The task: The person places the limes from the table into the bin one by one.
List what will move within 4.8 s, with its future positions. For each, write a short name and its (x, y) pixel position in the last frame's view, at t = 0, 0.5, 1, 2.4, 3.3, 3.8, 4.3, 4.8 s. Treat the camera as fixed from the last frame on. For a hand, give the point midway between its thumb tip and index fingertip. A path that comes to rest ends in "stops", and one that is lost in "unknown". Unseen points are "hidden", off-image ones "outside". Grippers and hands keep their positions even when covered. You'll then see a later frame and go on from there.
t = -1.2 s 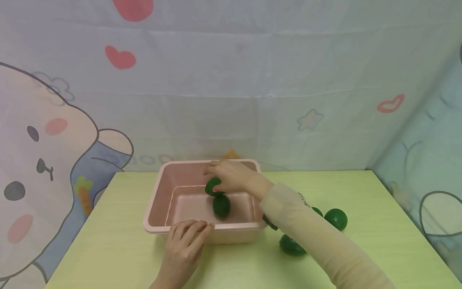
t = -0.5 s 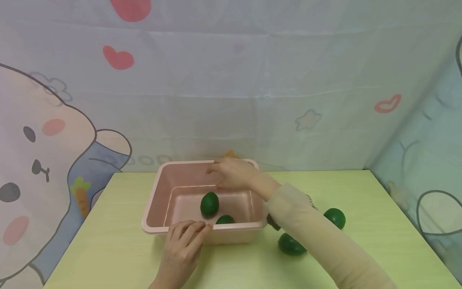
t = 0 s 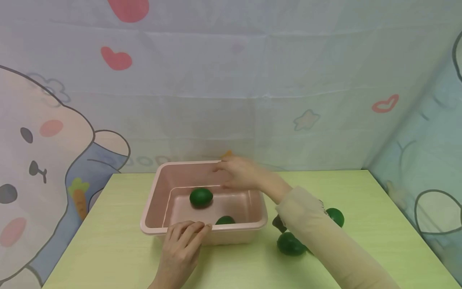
right hand: (216, 176) (221, 175) (224, 178) (243, 189) (264, 201) (277, 211) (281, 224) (282, 225)

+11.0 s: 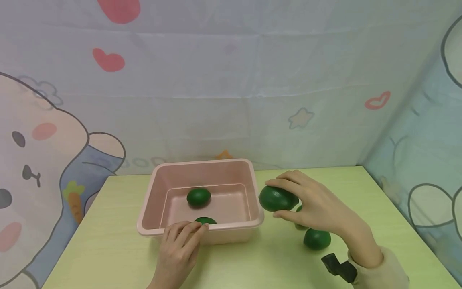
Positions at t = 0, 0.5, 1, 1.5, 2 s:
green lime: (278, 198) (267, 189) (251, 179) (235, 172) (224, 174)
right hand: (267, 197) (256, 189) (242, 181) (227, 173) (217, 175)

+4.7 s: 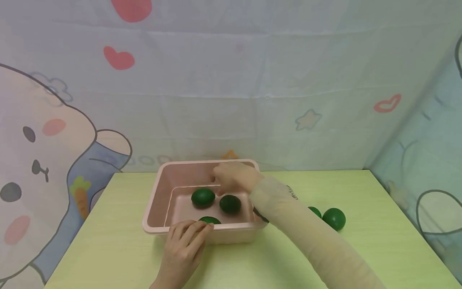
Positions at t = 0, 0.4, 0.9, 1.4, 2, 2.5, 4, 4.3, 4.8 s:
right hand: (216, 185) (217, 180) (224, 178) (225, 180) (228, 184) (236, 187) (256, 211) (263, 213) (281, 215)

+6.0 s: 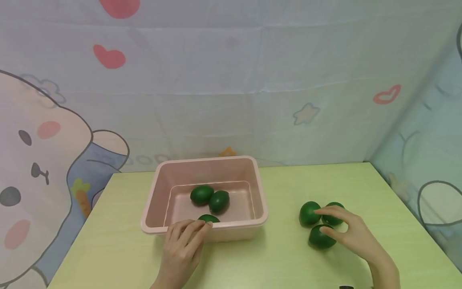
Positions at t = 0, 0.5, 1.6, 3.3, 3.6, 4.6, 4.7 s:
green lime: (322, 237) (322, 237) (321, 237) (318, 227) (317, 222) (305, 201) (303, 199)
right hand: (310, 215) (313, 221) (312, 230) (308, 220) (307, 216) (296, 196) (295, 194)

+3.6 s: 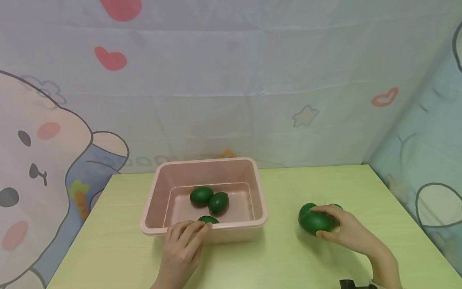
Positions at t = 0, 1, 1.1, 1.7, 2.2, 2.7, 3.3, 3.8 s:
green lime: (316, 223) (304, 201) (302, 200) (293, 193) (286, 186) (275, 176) (260, 167) (242, 164)
right hand: (306, 217) (295, 197) (294, 195) (286, 189) (278, 184) (268, 175) (253, 167) (236, 164)

